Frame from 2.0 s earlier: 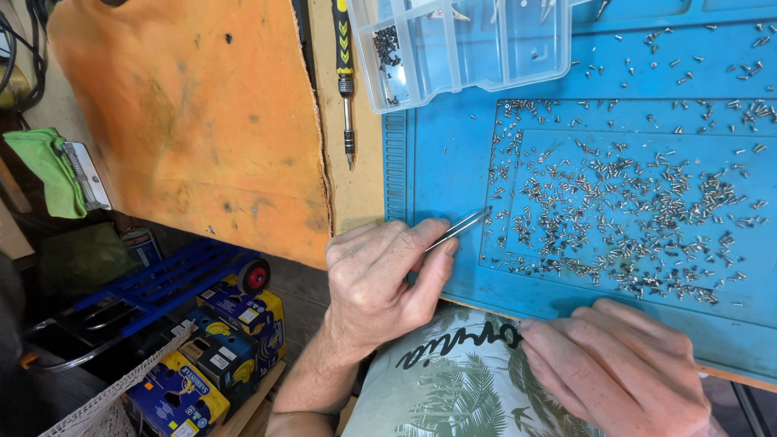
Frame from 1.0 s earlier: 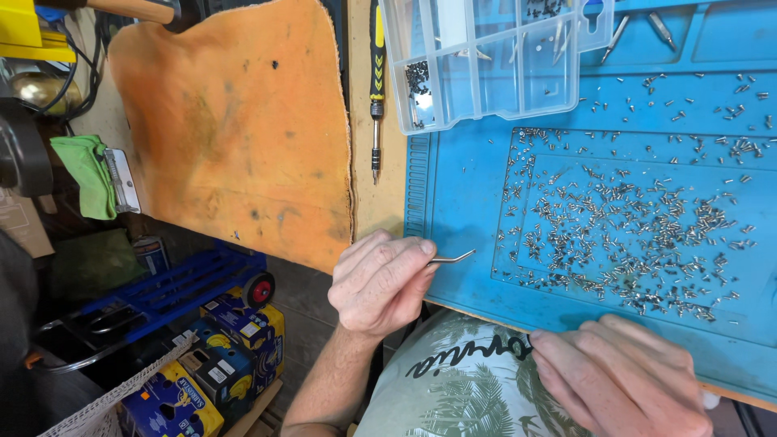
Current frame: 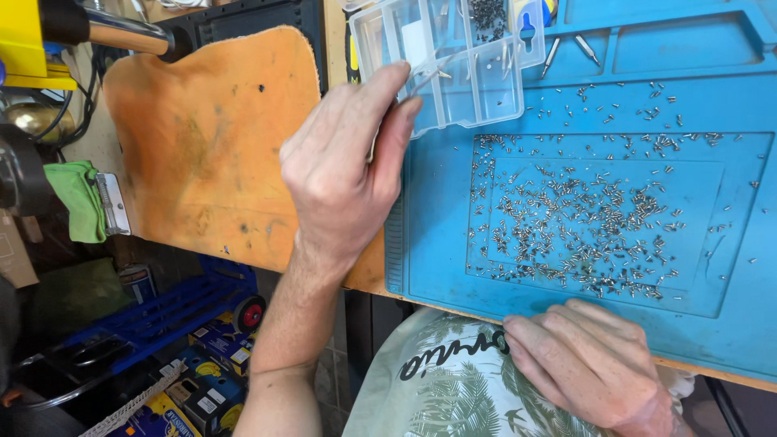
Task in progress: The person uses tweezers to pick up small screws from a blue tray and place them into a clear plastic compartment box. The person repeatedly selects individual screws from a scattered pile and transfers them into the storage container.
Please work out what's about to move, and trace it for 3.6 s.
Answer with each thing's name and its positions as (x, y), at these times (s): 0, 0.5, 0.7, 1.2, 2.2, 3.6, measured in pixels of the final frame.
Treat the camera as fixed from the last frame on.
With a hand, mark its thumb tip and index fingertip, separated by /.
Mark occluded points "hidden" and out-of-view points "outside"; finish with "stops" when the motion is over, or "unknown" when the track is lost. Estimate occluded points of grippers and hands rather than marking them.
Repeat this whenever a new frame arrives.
curved metal tweezers: (410, 87) (445, 221) (443, 216) (454, 212) (403, 249) (431, 235)
left hand: (411, 103)/(404, 77) (436, 224)/(435, 213) (431, 218)/(433, 210) (446, 212)/(433, 212) (402, 235)/(414, 240) (434, 238)/(430, 230)

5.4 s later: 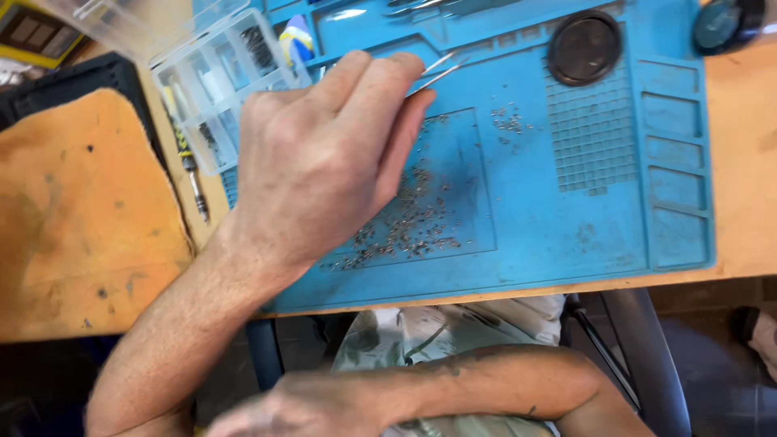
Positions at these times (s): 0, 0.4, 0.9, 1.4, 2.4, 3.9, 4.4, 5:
curved metal tweezers: (425, 78) (265, 157) (278, 256) (282, 251) (282, 253) (188, 190) (279, 250) (262, 252)
left hand: (420, 85)/(402, 78) (259, 169)/(251, 161) (273, 258)/(272, 253) (276, 255)/(276, 250) (279, 256)/(276, 254) (196, 203)/(186, 196) (271, 252)/(273, 251) (259, 256)/(272, 262)
right hand: (227, 430)/(178, 397) outside (234, 419)/(251, 433) (267, 388)/(304, 386) (271, 391)/(312, 381) (269, 392)/(300, 388) (274, 391)/(305, 385) (274, 391)/(309, 387)

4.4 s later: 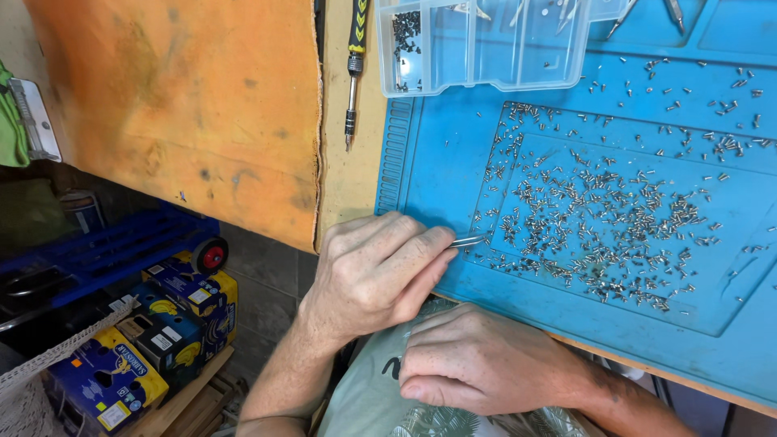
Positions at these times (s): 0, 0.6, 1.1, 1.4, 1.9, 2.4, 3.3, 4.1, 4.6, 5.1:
curved metal tweezers: (460, 243) (428, 230) (404, 258) (403, 256) (386, 123) outside (441, 256) (440, 254) (440, 276) (434, 264)
tiny dark screw: hidden (455, 201) (413, 177) (410, 174) hidden hidden hidden hidden hidden hidden
left hand: (453, 245)/(447, 238) (427, 236)/(433, 244) (403, 222)/(418, 231) (401, 219)/(419, 227) (389, 86)/(391, 109) (514, 3)/outside (426, 251)/(427, 250) (422, 251)/(426, 250) (412, 288)/(424, 267) (408, 272)/(414, 256)

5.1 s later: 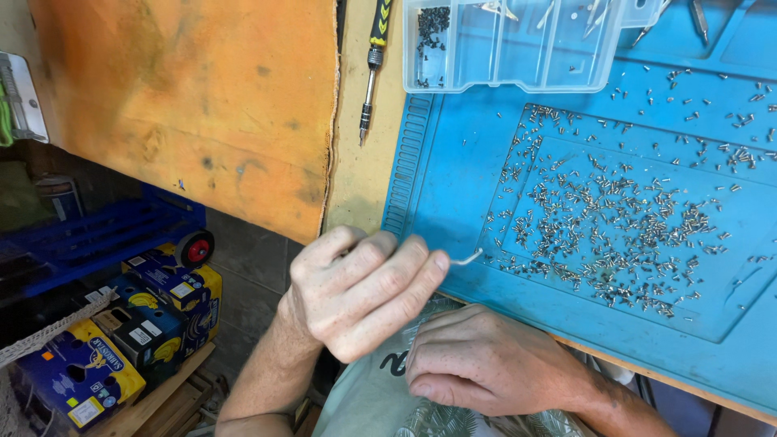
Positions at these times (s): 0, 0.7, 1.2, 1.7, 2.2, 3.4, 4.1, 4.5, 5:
curved metal tweezers: (456, 261) (481, 251) (476, 254) (454, 230) (430, 256) (500, 245) (512, 261) (508, 252) (399, 87)
left hand: (431, 268)/(436, 252) (464, 240)/(460, 237) (456, 249)/(458, 249) (447, 243)/(449, 238) (423, 212)/(442, 217) (493, 253)/(489, 242) (494, 274)/(493, 262) (497, 263)/(487, 249) (373, 73)/(381, 89)
right hand: (411, 390)/(420, 387) (410, 383)/(433, 381) (411, 385)/(434, 382) (416, 389)/(436, 385) (413, 388)/(430, 385) (419, 389)/(445, 384) (419, 391)/(422, 382) (416, 392)/(427, 385) (411, 395)/(430, 391)

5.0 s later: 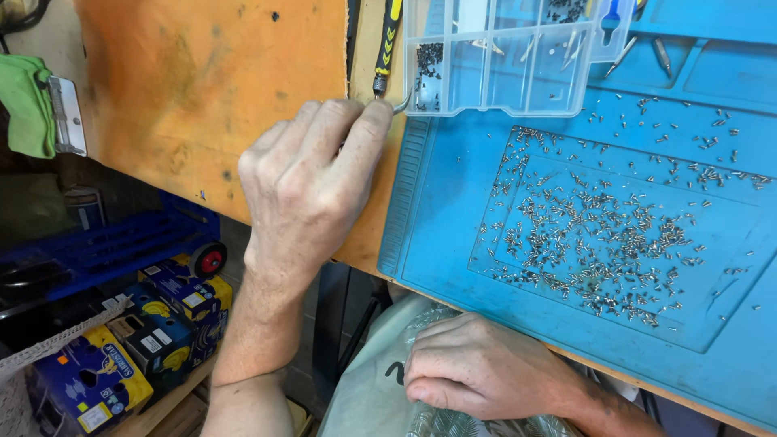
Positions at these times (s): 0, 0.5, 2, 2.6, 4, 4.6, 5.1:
curved metal tweezers: (397, 107) (470, 259) (416, 262) (401, 198) (495, 243) (490, 227) (432, 122)
tiny dark screw: hidden hidden (426, 187) (394, 117) hidden hidden hidden
left hand: (374, 94)/(380, 108) (465, 263)/(462, 253) (412, 228)/(431, 233) (395, 165)/(408, 168) (479, 235)/(483, 236) (477, 209)/(468, 215) (433, 135)/(422, 123)
right hand: (405, 392)/(425, 391) (406, 387)/(431, 384) (411, 388)/(418, 388) (405, 390)/(424, 390) (410, 390)/(438, 387) stops

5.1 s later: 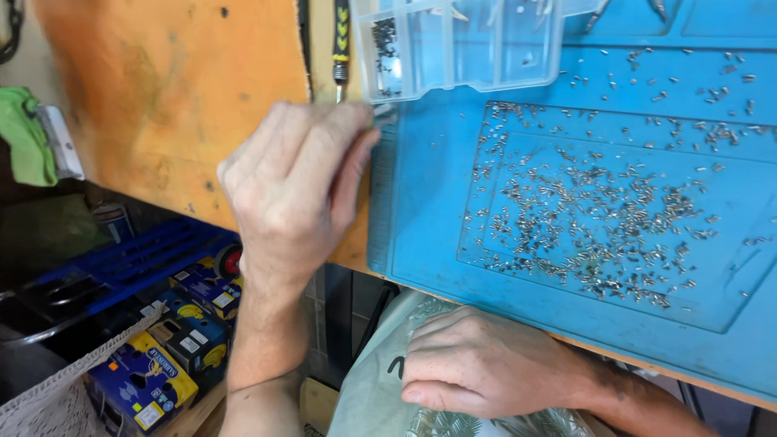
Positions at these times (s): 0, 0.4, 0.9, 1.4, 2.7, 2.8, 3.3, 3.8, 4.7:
curved metal tweezers: (380, 115) (487, 240) (484, 231) (421, 251) (429, 203) (423, 229) (418, 257) (382, 233) (382, 169)
left hand: (382, 130)/(369, 117) (471, 231)/(469, 228) (465, 227)/(463, 227) (419, 214)/(438, 220) (420, 213)/(418, 194) (416, 234)/(413, 221) (401, 251)/(407, 256) (379, 240)/(394, 239) (375, 145)/(393, 154)
right hand: (400, 396)/(432, 389) (401, 396)/(433, 390) (402, 398)/(432, 392) (401, 393)/(431, 391) (396, 396)/(421, 390) (392, 393)/(417, 387) (378, 385)/(389, 386) (385, 390)/(395, 391) (378, 397)/(390, 395)

